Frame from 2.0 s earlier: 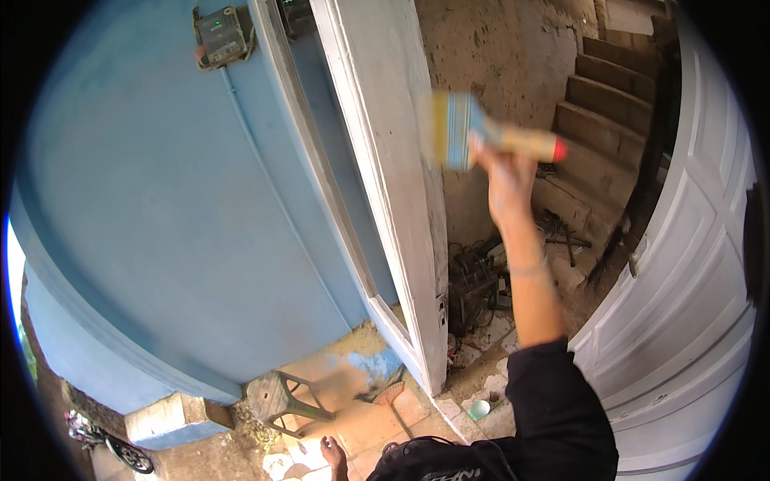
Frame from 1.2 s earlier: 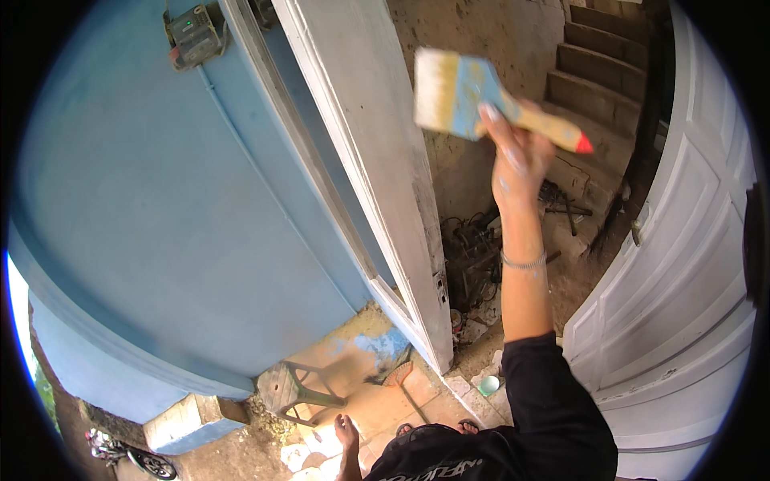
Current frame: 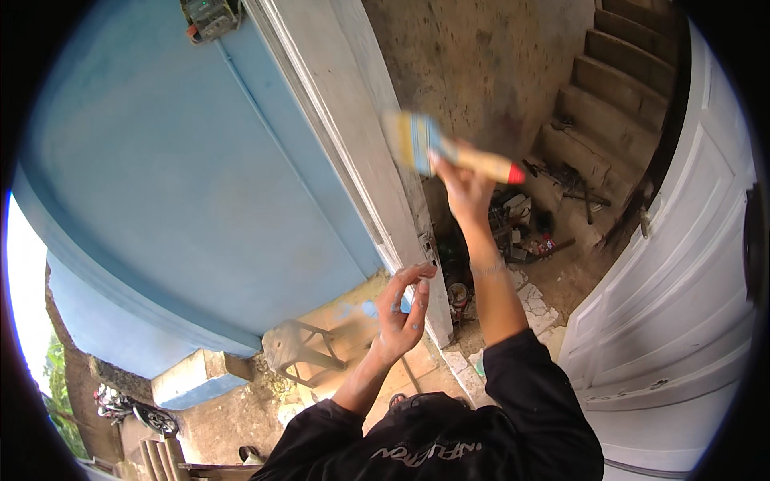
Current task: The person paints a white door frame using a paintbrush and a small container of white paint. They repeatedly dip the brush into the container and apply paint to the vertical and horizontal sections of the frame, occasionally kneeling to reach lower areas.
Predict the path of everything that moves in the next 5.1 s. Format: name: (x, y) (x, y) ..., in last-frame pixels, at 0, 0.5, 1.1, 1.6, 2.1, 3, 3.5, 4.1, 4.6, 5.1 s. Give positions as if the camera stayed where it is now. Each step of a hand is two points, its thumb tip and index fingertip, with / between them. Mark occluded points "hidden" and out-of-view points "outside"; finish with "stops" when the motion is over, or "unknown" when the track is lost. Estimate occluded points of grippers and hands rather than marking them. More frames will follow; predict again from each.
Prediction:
wide paintbrush with red-tipped handle: (444, 150) (453, 170) (462, 226) (458, 241) (459, 224) (492, 204) (449, 172) (464, 204) (445, 174) (450, 186)
left hand: (423, 283)/(426, 266) (413, 305)/(416, 293) (407, 320)/(411, 311) (399, 322)/(403, 314) (403, 312)/(401, 300) unknown
right hand: (435, 164)/(444, 148) (442, 179)/(451, 166) (453, 221)/(460, 209) (454, 239)/(458, 227) (453, 229)/(459, 223) (482, 212)/(491, 200) (437, 179)/(444, 170) (457, 206)/(464, 194) (459, 231)/(466, 219) (468, 237)/(475, 226)

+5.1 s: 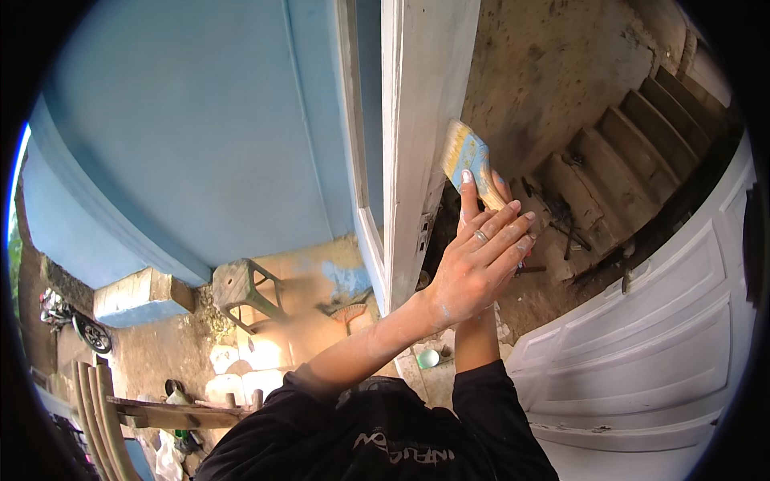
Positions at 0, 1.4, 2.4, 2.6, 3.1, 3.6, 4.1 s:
wide paintbrush with red-tipped handle: (480, 174) (450, 405) (449, 389) (451, 397) (448, 407) (455, 402) (453, 396)
left hand: (518, 259)/(526, 240) (419, 370)/(414, 372) (429, 371)/(422, 351) (426, 370)/(421, 350) (426, 367)/(419, 349) stops
right hand: (481, 231)/(490, 223) (453, 402)/(452, 406) (449, 386)/(451, 385) (451, 394)/(454, 392) (447, 404)/(450, 403) (455, 400)/(458, 398) (453, 395)/(457, 393)

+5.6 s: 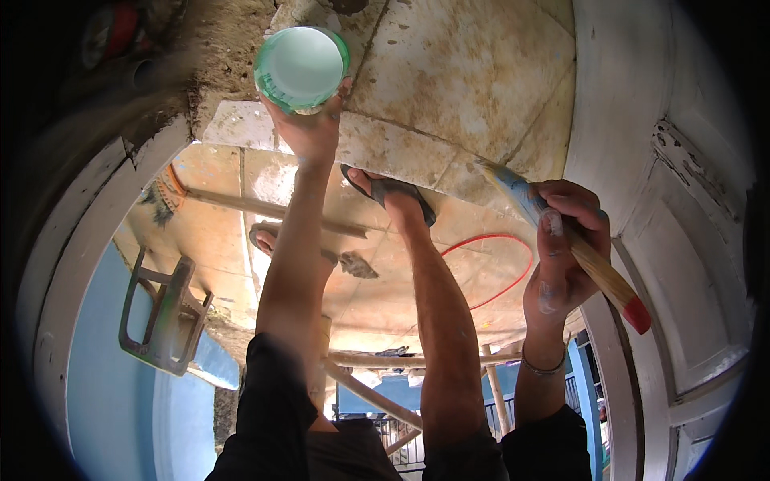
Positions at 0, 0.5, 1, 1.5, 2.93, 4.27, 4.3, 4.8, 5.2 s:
wide paintbrush with red-tipped handle: (553, 232) (536, 203) outside hidden hidden hidden hidden hidden hidden
small green paint container: (302, 70) (302, 71) (186, 477) hidden hidden hidden hidden hidden hidden
left hand: (346, 84)/(283, 69) (342, 89)/(277, 70) (279, 458)/(122, 405) unknown
right hand: (547, 229)/(556, 201) (526, 193)/(529, 167) outside unknown

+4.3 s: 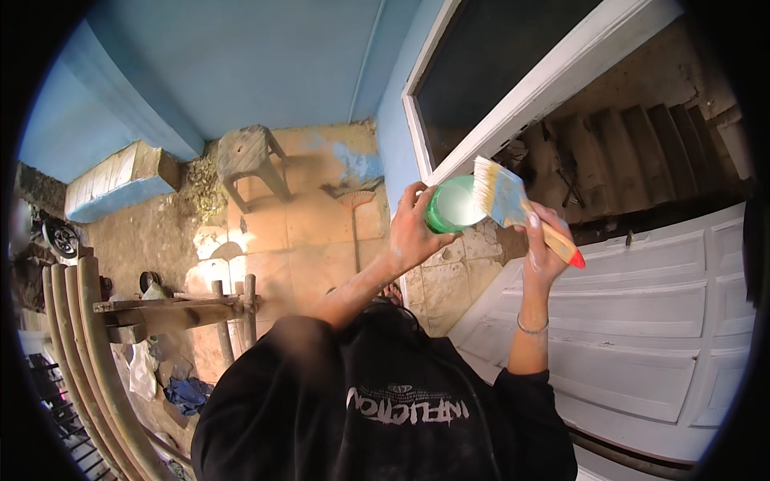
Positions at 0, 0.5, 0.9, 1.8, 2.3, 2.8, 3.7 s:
wide paintbrush with red-tipped handle: (522, 209) (529, 207) (548, 213) (576, 201) (577, 174) (635, 82) (625, 86)
small green paint container: (456, 204) (458, 207) (483, 198) (518, 196) (517, 184) (503, 175) (484, 172)
left hand: (450, 235)/(434, 190) (449, 236)/(437, 191) (479, 227)/(465, 184) (519, 221)/(507, 182) (516, 209)/(502, 171) (506, 200)/(488, 166) (490, 198)/(469, 164)
right hand: (535, 219)/(539, 208) (531, 215)/(541, 207) (544, 223)/(555, 215) (574, 210)/(582, 202) (591, 180)/(586, 173) (637, 89)/(637, 80) (620, 97)/(623, 90)

